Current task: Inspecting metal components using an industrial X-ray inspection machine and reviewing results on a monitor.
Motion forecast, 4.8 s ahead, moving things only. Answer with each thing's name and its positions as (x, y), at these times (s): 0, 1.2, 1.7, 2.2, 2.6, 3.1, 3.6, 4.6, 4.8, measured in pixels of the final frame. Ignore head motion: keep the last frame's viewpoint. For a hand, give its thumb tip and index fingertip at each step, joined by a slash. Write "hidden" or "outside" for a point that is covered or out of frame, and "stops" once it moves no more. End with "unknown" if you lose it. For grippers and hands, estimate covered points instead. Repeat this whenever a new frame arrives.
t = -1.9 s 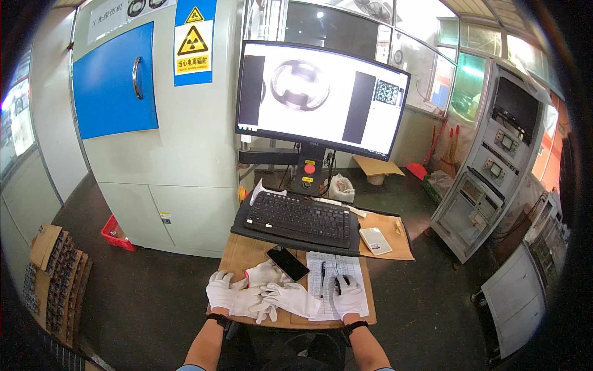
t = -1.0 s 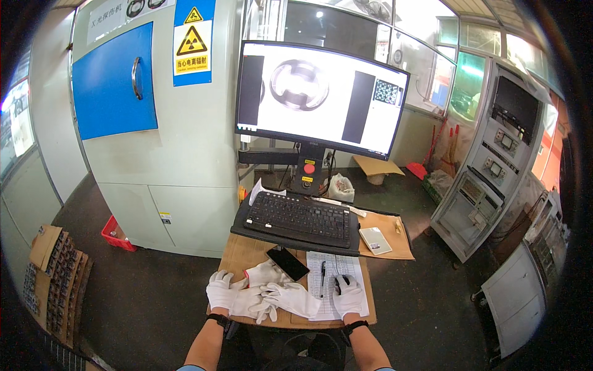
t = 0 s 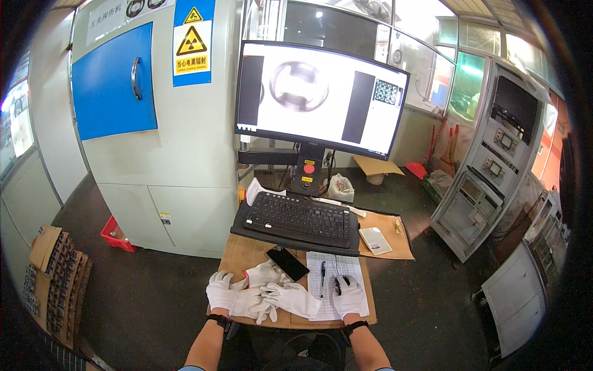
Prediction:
left hand: (233, 282)/(230, 276) (236, 282)/(230, 276) (236, 281)/(230, 275) (222, 283)/(219, 272) (217, 298)/(210, 285) (225, 297)/(212, 286) (225, 302)/(212, 291) (176, 301)/(180, 312) (128, 319)/(133, 329)
right hand: (335, 290)/(339, 277) (334, 290)/(337, 278) (332, 291)/(337, 276) (343, 294)/(358, 280) (357, 315)/(367, 304) (366, 313)/(373, 301) (375, 312)/(381, 301) (260, 357)/(276, 360) (185, 311)/(201, 313)

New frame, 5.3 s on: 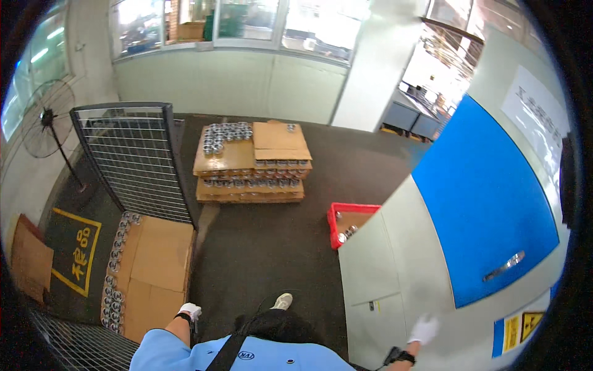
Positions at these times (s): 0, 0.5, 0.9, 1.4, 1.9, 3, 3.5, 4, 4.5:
blue X-ray machine door: (484, 204) (484, 204) (485, 205) (488, 208) (490, 207) (379, 103) (395, 133) (379, 92) (378, 88)
left hand: (206, 308)/(204, 313) (234, 283)/(235, 285) (250, 228)/(249, 232) (254, 225)/(251, 227) (273, 221)/(273, 222) (256, 166)/(256, 168) (242, 160)/(242, 162) (228, 169)/(227, 170) (270, 175)/(268, 176)
right hand: (442, 304)/(452, 304) (480, 272)/(474, 280) (500, 274)/(495, 288) (504, 270)/(497, 285) (504, 269)/(499, 284) (308, 135)/(310, 132) (311, 146)/(326, 145) (315, 108)/(327, 100) (346, 179)/(357, 184)

